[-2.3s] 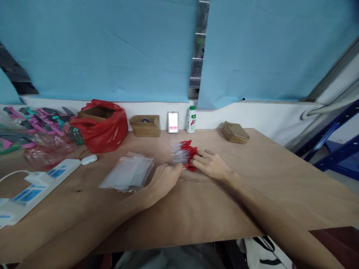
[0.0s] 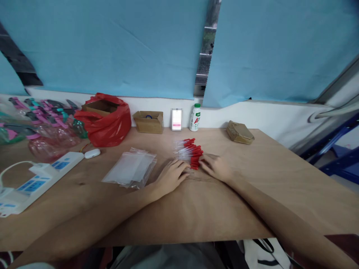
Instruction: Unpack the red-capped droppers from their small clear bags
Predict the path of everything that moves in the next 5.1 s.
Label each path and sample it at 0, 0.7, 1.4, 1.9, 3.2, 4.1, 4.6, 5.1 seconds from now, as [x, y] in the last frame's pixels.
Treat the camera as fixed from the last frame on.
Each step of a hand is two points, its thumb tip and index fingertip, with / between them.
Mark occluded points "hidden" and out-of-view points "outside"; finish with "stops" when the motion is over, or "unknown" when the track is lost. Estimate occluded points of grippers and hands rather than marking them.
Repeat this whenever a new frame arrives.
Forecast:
left hand: [188, 174]/[190, 170] [185, 171]/[190, 168] [186, 170]/[183, 173] [187, 171]/[184, 174] [188, 168]/[190, 166] [186, 167]/[187, 168] [184, 164]/[188, 165] [188, 168]/[188, 171]
right hand: [201, 162]/[200, 162] [198, 167]/[198, 165] [195, 170]/[194, 169] [199, 166]/[197, 167] [206, 157]/[207, 156] [211, 155]/[210, 156] [212, 155]/[210, 154] [195, 170]/[196, 167]

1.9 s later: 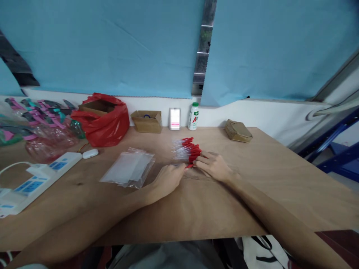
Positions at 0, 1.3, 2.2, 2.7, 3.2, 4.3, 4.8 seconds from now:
left hand: [185, 170]/[182, 174] [186, 167]/[188, 165] [184, 167]/[185, 167] [182, 163]/[186, 164] [186, 167]/[186, 170] [186, 167]/[186, 171] [188, 166]/[187, 173]
right hand: [196, 165]/[195, 166] [204, 156]/[205, 155] [210, 154]/[209, 155] [210, 154]/[208, 153] [193, 169]/[194, 166] [199, 163]/[200, 164] [200, 161]/[202, 163]

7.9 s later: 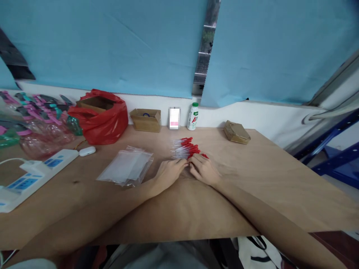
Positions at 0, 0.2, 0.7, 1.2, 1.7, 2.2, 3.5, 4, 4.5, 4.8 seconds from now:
left hand: [186, 165]/[185, 166] [185, 164]/[186, 163] [186, 167]/[186, 166] [186, 165]/[184, 167] [185, 166]/[184, 167] [189, 168]/[188, 171] [187, 172]/[185, 171] [184, 166]/[185, 157] [184, 162]/[185, 155] [184, 163]/[184, 166]
right hand: [192, 165]/[190, 166] [191, 164]/[190, 164] [192, 166]/[191, 169] [192, 165]/[190, 165] [193, 165]/[193, 164] [202, 166]/[196, 166] [202, 158]/[203, 157] [195, 160]/[194, 157] [195, 161]/[194, 159] [192, 163]/[192, 160]

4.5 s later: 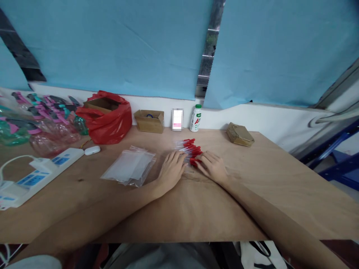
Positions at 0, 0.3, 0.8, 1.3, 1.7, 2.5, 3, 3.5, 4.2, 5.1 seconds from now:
left hand: [186, 163]/[188, 157] [186, 164]/[186, 167] [185, 168]/[186, 171] [182, 168]/[183, 172] [181, 169]/[185, 173] [185, 167]/[186, 172] [190, 167]/[187, 170] [190, 169]/[187, 172] [188, 169]/[188, 172] [188, 166]/[187, 168]
right hand: [197, 162]/[196, 161] [194, 164]/[194, 161] [193, 168]/[194, 168] [193, 168]/[197, 167] [201, 165]/[200, 166] [205, 162]/[204, 163] [195, 168]/[195, 169] [194, 169]/[195, 172] [196, 170]/[196, 173] [193, 166]/[193, 167]

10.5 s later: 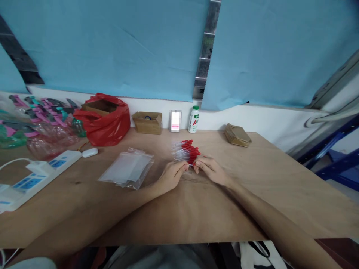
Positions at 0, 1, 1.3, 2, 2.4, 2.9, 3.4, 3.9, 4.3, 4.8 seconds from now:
red-capped dropper: [190, 165] [185, 159] [189, 163] hidden hidden hidden hidden hidden hidden hidden
left hand: [187, 165]/[187, 172] [180, 163]/[182, 166] [186, 168]/[186, 168] [187, 170]/[186, 170] [185, 167]/[186, 165] [184, 165]/[185, 162] [184, 166]/[186, 163] [184, 166]/[186, 161] [185, 165]/[187, 162] [185, 168]/[184, 173]
right hand: [197, 162]/[198, 173] [219, 144]/[217, 147] [207, 156]/[207, 155] [207, 158]/[207, 157] [196, 162]/[193, 157] [192, 165]/[191, 163] [192, 165]/[191, 165] [193, 165]/[189, 163] [193, 168]/[187, 166] [191, 169]/[191, 170]

